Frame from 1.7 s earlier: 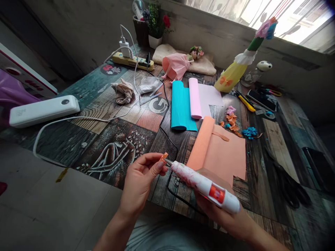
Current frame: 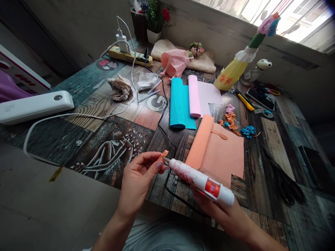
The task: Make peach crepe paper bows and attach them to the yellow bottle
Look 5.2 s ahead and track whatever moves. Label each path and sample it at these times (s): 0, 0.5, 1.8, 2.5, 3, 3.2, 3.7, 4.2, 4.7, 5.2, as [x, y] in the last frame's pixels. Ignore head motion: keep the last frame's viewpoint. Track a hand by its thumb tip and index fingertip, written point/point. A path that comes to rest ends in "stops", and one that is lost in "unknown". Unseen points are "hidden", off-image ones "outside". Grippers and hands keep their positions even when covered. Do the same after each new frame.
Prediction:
white hot glue gun: [200, 182] [201, 182] [201, 181] [198, 162] [169, 145] [170, 141] [172, 145] stops
small folded peach crepe paper bow: [163, 155] [163, 155] [163, 153] [155, 154] [167, 179] [172, 180] [191, 179] [206, 178] stops
left hand: [162, 160]/[160, 155] [162, 161]/[159, 156] [162, 159]/[160, 153] [156, 160]/[152, 153] [164, 186]/[161, 175] [171, 187]/[168, 177] [192, 185]/[190, 177] [207, 184]/[204, 177] [206, 181]/[201, 174] [207, 181]/[201, 174]
right hand: [195, 194]/[194, 195] [195, 193]/[195, 196] [195, 192]/[188, 187] [190, 177]/[185, 169] [167, 156]/[167, 154] [168, 154]/[168, 150] [210, 176]/[200, 173] [212, 176]/[211, 180] [209, 178]/[208, 181] [211, 182]/[209, 184]

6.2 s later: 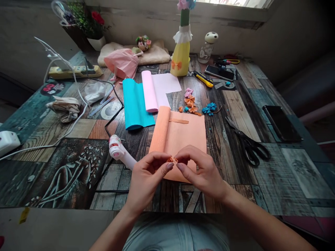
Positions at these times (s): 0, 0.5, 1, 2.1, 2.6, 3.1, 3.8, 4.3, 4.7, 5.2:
small folded peach crepe paper bow: [173, 160] [186, 141] [187, 139] [186, 142] stops
left hand: [174, 164]/[171, 160] [186, 147]/[185, 142] [188, 144]/[187, 140] [184, 144]/[186, 142] [185, 145]/[186, 142] [184, 145]/[185, 143] stops
right hand: [178, 163]/[175, 164] [189, 143]/[187, 144] [190, 141]/[189, 141] [189, 144]/[187, 144] [189, 142]/[187, 144] [187, 145]/[185, 145] stops

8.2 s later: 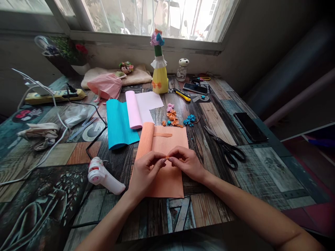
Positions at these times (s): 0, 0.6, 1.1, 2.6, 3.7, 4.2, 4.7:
small folded peach crepe paper bow: [167, 158] [166, 157] [167, 158] [167, 156] [168, 156] [173, 153] [171, 160]
right hand: [168, 159]/[168, 160] [169, 158]/[169, 159] [169, 159]/[169, 160] [173, 156]/[171, 151] [173, 158]/[173, 161] [174, 155]/[175, 156] [174, 161]/[175, 162]

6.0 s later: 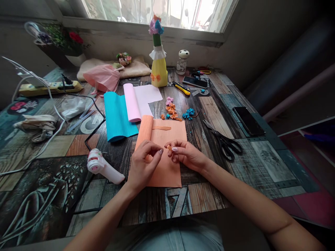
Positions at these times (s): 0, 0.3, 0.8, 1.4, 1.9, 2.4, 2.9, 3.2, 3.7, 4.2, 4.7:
left hand: [160, 151]/[161, 154] [155, 146]/[155, 153] [161, 149]/[163, 149] [164, 150]/[165, 154] [160, 147]/[160, 148] [160, 149]/[161, 148] [161, 150]/[162, 149] [161, 150]/[162, 149] [164, 150]/[165, 151] [168, 155]/[168, 156] [168, 155]/[166, 158]
right hand: [171, 150]/[173, 151] [173, 147]/[174, 148] [173, 150]/[172, 152] [171, 155]/[169, 151] [176, 143]/[175, 146] [171, 151]/[168, 153] [170, 151]/[169, 153] [170, 150]/[170, 154] [174, 151]/[169, 154] [175, 154]/[167, 158] [174, 154]/[170, 158]

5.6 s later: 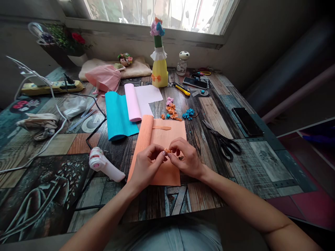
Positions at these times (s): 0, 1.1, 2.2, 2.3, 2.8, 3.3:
right hand: [169, 153]/[171, 154] [171, 151]/[171, 152] [167, 151]/[168, 152] [167, 151]/[168, 153] [170, 149]/[169, 150] [171, 146]/[170, 148]

